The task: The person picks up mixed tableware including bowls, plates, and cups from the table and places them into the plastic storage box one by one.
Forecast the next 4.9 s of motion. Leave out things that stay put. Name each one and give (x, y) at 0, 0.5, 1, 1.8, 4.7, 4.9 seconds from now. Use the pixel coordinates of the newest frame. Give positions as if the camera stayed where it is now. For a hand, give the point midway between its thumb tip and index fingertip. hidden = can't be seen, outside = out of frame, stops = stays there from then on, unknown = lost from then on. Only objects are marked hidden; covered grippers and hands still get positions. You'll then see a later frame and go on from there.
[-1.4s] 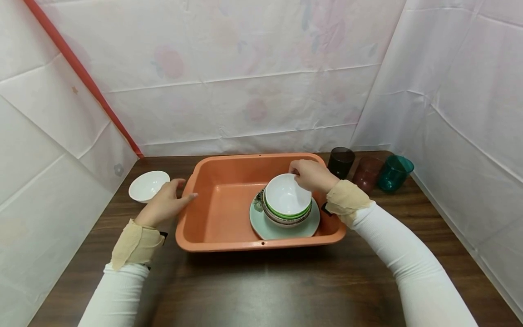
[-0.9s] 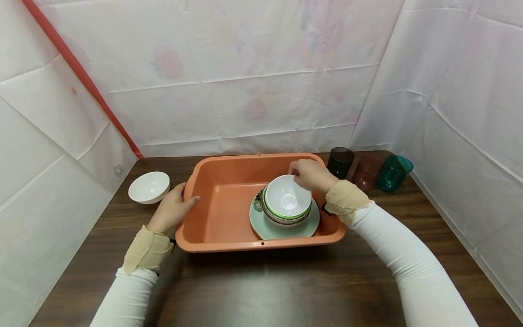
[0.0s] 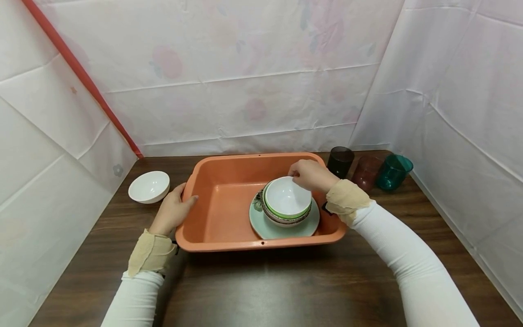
white bowl: (149, 187) (149, 187) (149, 187) (149, 187) (153, 180) (155, 175)
left hand: (184, 189) (184, 188) (184, 189) (184, 189) (127, 192) (129, 185)
right hand: (284, 179) (292, 173) (317, 170) (318, 177) stops

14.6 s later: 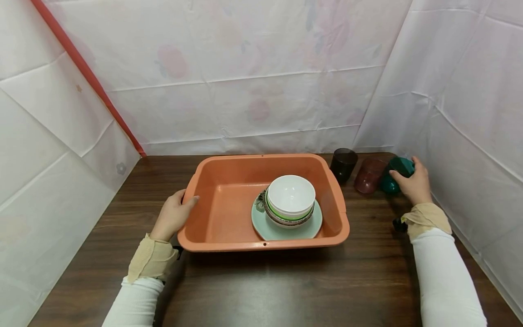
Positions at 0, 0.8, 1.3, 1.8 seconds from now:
teal translucent cup: (397, 175) (402, 173) (406, 161) (392, 152)
right hand: (399, 163) (406, 161) (409, 147) (394, 136)

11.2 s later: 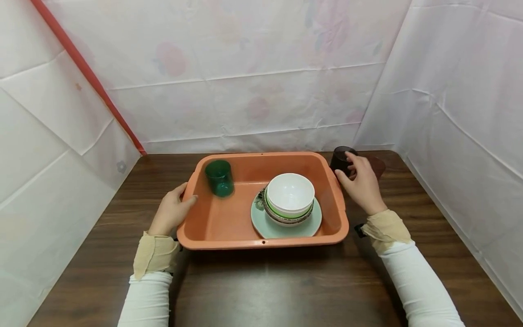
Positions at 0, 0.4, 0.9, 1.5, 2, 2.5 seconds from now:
red translucent cup: (375, 168) (375, 168) (375, 168) (367, 172) (367, 161) (355, 154)
right hand: (336, 162) (362, 155) (370, 163) (364, 164) (362, 153) (352, 143)

